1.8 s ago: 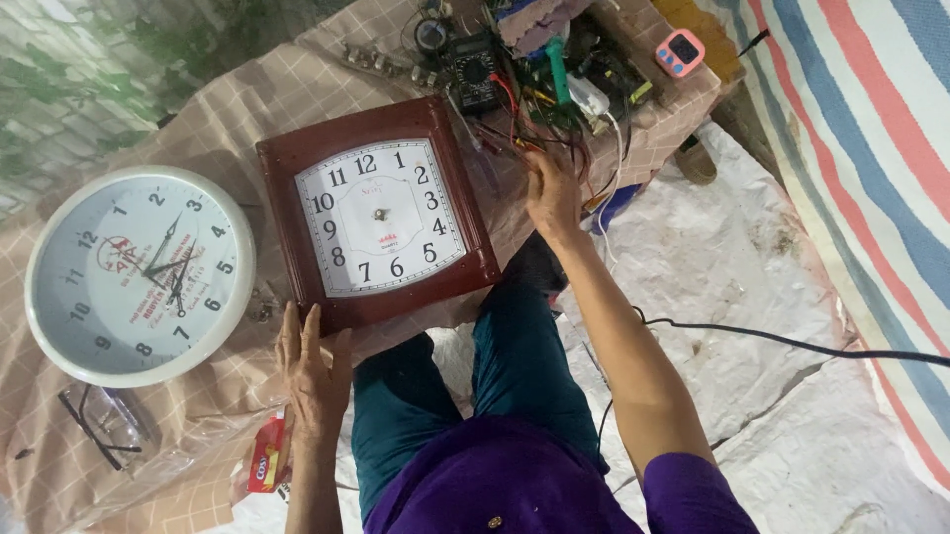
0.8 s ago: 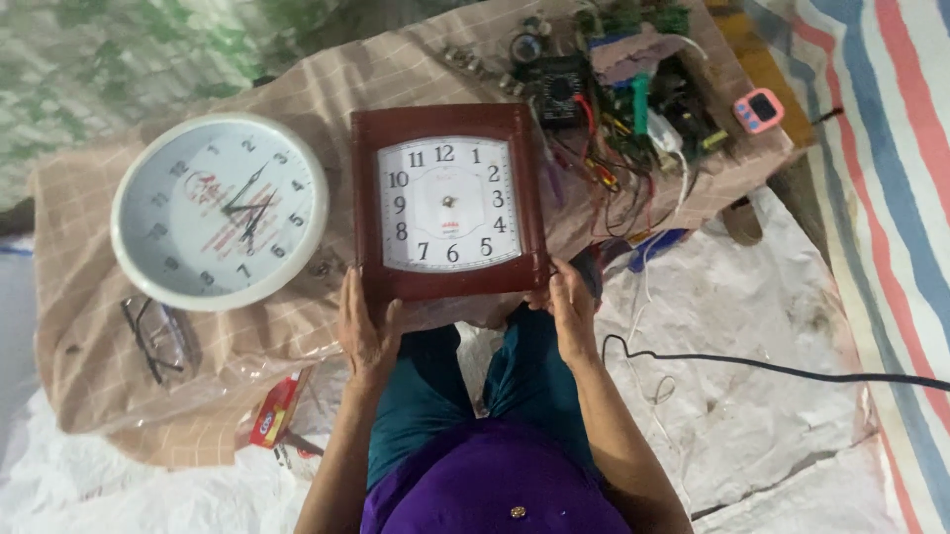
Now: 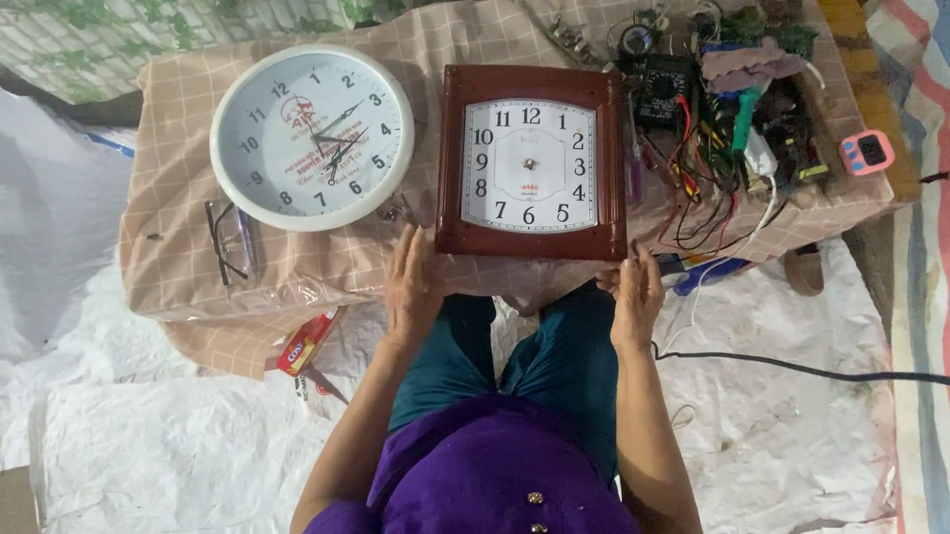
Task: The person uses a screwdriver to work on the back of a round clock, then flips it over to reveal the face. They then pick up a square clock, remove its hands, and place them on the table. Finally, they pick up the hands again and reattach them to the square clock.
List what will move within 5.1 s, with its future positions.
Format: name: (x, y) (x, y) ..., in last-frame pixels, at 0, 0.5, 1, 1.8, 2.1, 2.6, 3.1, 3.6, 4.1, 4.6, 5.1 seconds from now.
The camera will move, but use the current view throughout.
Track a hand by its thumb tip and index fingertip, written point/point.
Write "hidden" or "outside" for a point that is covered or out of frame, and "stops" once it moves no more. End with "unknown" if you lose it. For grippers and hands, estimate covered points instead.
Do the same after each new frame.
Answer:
left hand: (447, 264)/(421, 231) (422, 266)/(409, 241) (420, 267)/(410, 241) (462, 243)/(442, 206) (474, 247)/(441, 203) (480, 248)/(445, 201) (482, 248)/(447, 200) (482, 249)/(447, 202) (484, 251)/(449, 199) (493, 253)/(452, 198) (492, 259)/(448, 203)
right hand: (629, 261)/(635, 243) (587, 310)/(586, 295) (585, 304)/(584, 294) (563, 238)/(568, 228) (539, 180)/(546, 169) (532, 164)/(534, 165) (531, 165)/(526, 164) (537, 167)/(529, 164) (583, 288)/(582, 277) (583, 338)/(579, 331) (587, 326)/(595, 316)

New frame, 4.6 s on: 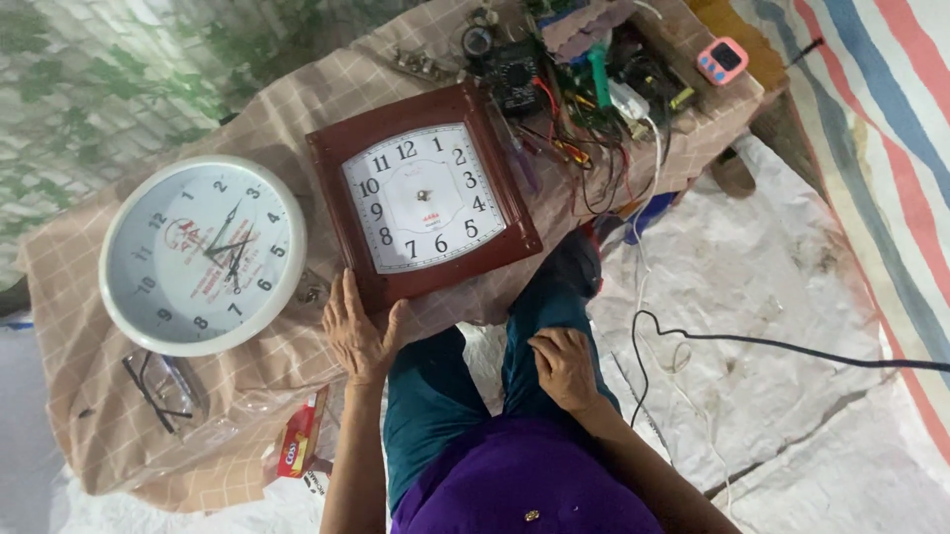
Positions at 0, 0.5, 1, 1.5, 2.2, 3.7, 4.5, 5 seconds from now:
left hand: (409, 304)/(348, 269) (410, 311)/(345, 275) (404, 313)/(342, 278) (398, 313)/(343, 282) (396, 310)/(347, 282) (341, 324)/(297, 312) (359, 318)/(321, 300) (361, 320)/(332, 296)
right hand: (533, 345)/(526, 340) (534, 331)/(537, 319) (532, 327)/(536, 316) stops

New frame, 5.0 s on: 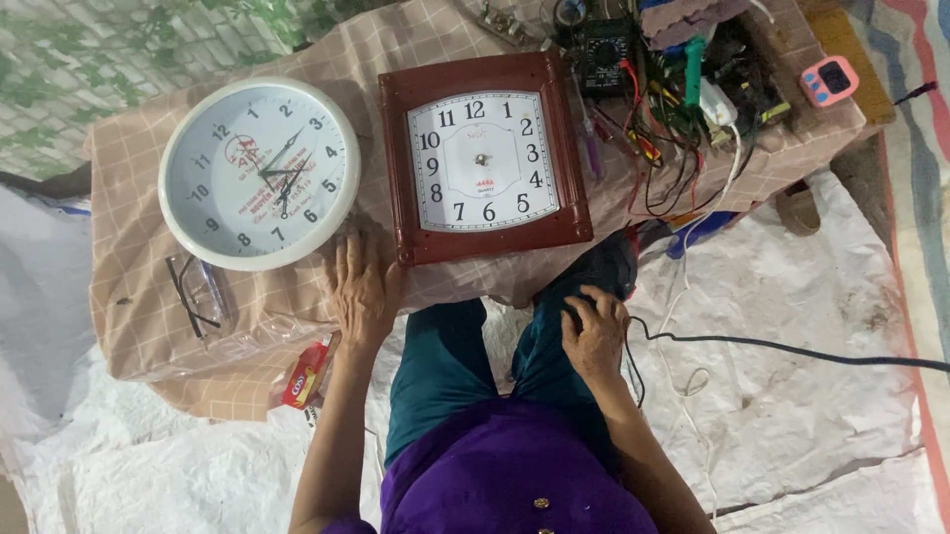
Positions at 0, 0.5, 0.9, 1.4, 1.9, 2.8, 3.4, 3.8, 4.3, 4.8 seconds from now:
square brown wall clock: (481, 160) (481, 160) (481, 160) (481, 160) (487, 156) (488, 148) (484, 138) (491, 128) (458, 141) (462, 144)
left hand: (399, 267)/(376, 238) (416, 269)/(392, 240) (321, 231)/(300, 208) (277, 183)/(279, 186) (404, 224)/(395, 208) (422, 214)/(416, 208) (406, 203)/(404, 192) (390, 243)/(368, 219) (416, 251)/(390, 220) (424, 255)/(396, 226)
right hand: (563, 309)/(566, 301) (563, 313)/(568, 301) (561, 315)/(566, 302) (569, 304)/(569, 289) (591, 227)/(612, 211) (595, 213)/(599, 194) (593, 200)/(600, 182) (587, 172)/(607, 165) (559, 165)/(562, 160) (577, 197)/(591, 184)

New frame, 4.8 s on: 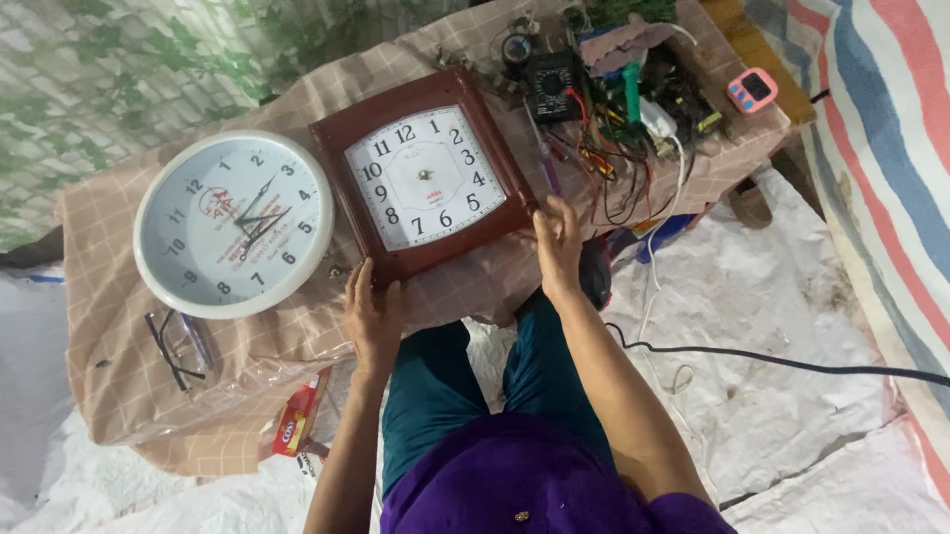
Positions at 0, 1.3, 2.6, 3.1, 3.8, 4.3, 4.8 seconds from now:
purple-handled screwdriver: (548, 163) (565, 175) (603, 119) stops
left hand: (398, 284)/(368, 259) (440, 355)/(430, 330) (424, 371)/(417, 344) (409, 385)/(400, 362) (395, 402)/(383, 378) (404, 271)/(385, 245) (382, 251)/(348, 223)
right hand: (538, 213)/(550, 200) (577, 203)/(573, 201) (607, 144)/(610, 133) (591, 268)/(598, 249) (600, 246)/(608, 232) (609, 235)/(616, 220) (616, 180)/(612, 168)

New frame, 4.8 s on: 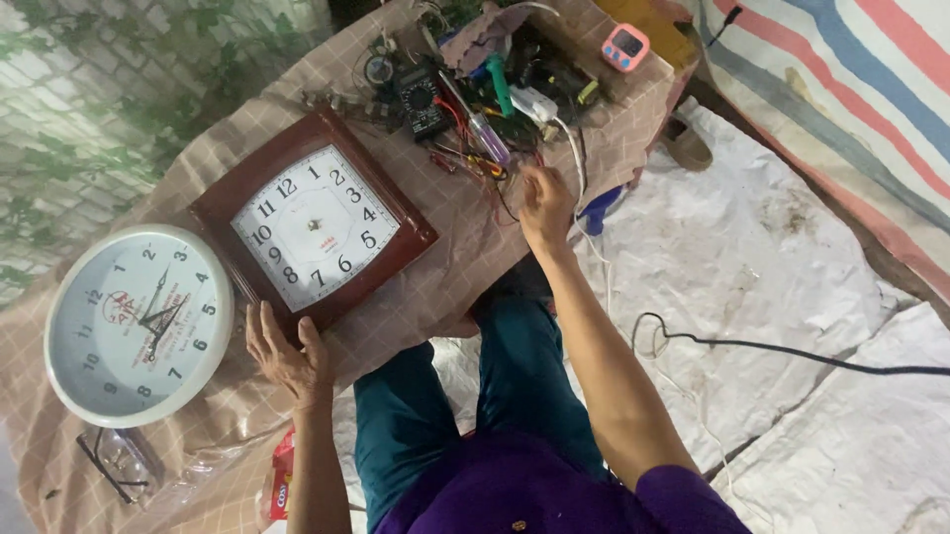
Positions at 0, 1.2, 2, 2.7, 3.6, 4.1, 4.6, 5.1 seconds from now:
purple-handled screwdriver: (479, 129) (530, 79) stops
long pale yellow stick: hidden hidden hidden hidden (521, 122) (341, 203) (323, 218) (325, 222)
left hand: (306, 319)/(263, 303) (316, 317)/(277, 301) stops
right hand: (528, 179)/(519, 169) (541, 105)/(548, 93) (504, 132)/(507, 124) (502, 126)/(507, 115) (563, 173)/(563, 167) (397, 218)/(386, 213) (391, 222)/(378, 216) (397, 184)/(387, 173)

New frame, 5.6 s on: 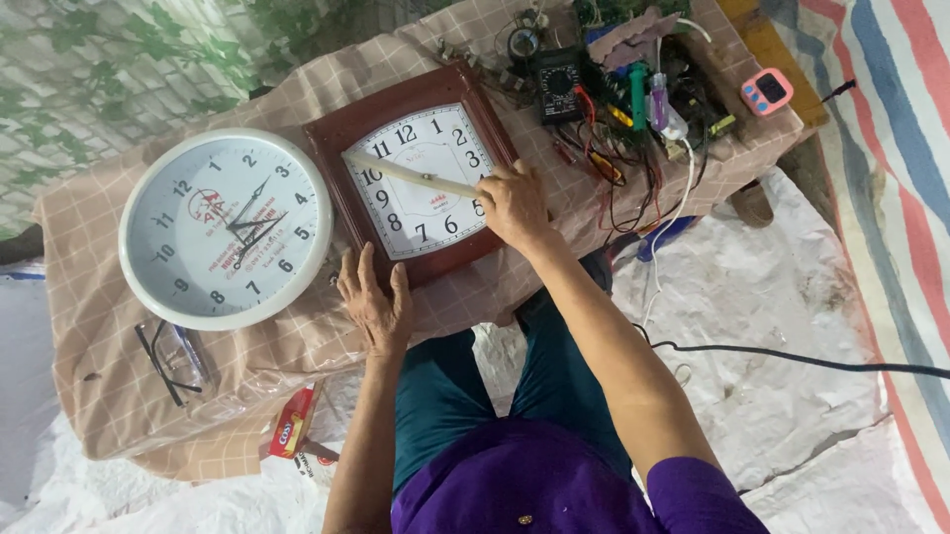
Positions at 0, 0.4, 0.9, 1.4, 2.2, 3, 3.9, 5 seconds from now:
long pale yellow stick: (414, 175) (415, 175) (417, 175) (419, 172) (474, 159) (486, 153) (536, 154) hidden
right hand: (484, 199)/(480, 192) (487, 200)/(484, 192) (487, 198)/(485, 193) (486, 196)/(487, 190) (514, 218)/(518, 209) (517, 215)/(520, 208) (566, 197)/(568, 179) (501, 271)/(496, 256)

